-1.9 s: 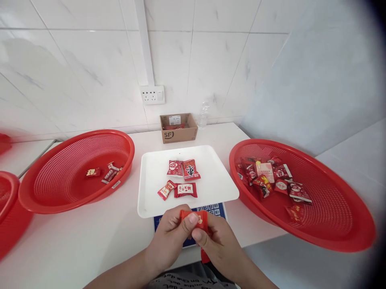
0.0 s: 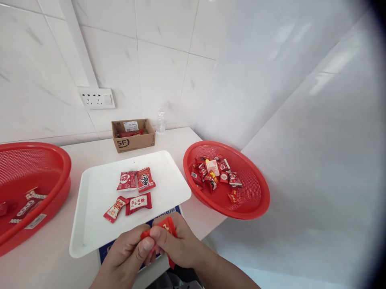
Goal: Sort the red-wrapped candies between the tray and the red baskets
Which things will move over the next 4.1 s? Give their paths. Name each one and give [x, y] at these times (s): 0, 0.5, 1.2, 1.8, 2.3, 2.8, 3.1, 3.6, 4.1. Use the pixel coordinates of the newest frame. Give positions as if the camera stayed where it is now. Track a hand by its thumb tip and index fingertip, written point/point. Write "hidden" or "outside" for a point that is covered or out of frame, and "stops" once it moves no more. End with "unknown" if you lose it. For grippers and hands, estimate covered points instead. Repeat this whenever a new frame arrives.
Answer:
red wrapper with gold lettering: [165, 230] [155, 230] [154, 231] [144, 207] [149, 180] [150, 183] [152, 213] [170, 287] [150, 288]
left hand: [157, 235]/[150, 262] [155, 234]/[142, 260] [143, 221]/[144, 249] [134, 196]/[137, 226] [141, 171]/[138, 193] [143, 170]/[139, 192] [151, 197]/[143, 217] outside outside
right hand: [153, 230]/[158, 256] [158, 228]/[156, 261] [139, 245]/[143, 259] [138, 197]/[137, 229] [134, 173]/[140, 197] [151, 165]/[150, 189] [148, 190]/[150, 212] outside/[155, 278] [138, 276]/[144, 282]

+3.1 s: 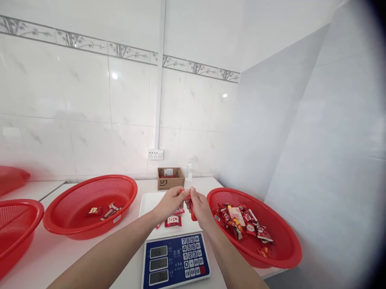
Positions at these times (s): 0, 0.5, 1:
red wrapper with gold lettering: [190, 199] [197, 216] [189, 224]
left hand: [191, 188]/[186, 201] [192, 203]/[189, 221] [181, 210]/[184, 232]
right hand: [189, 187]/[188, 204] [190, 206]/[190, 226] [185, 214]/[184, 233]

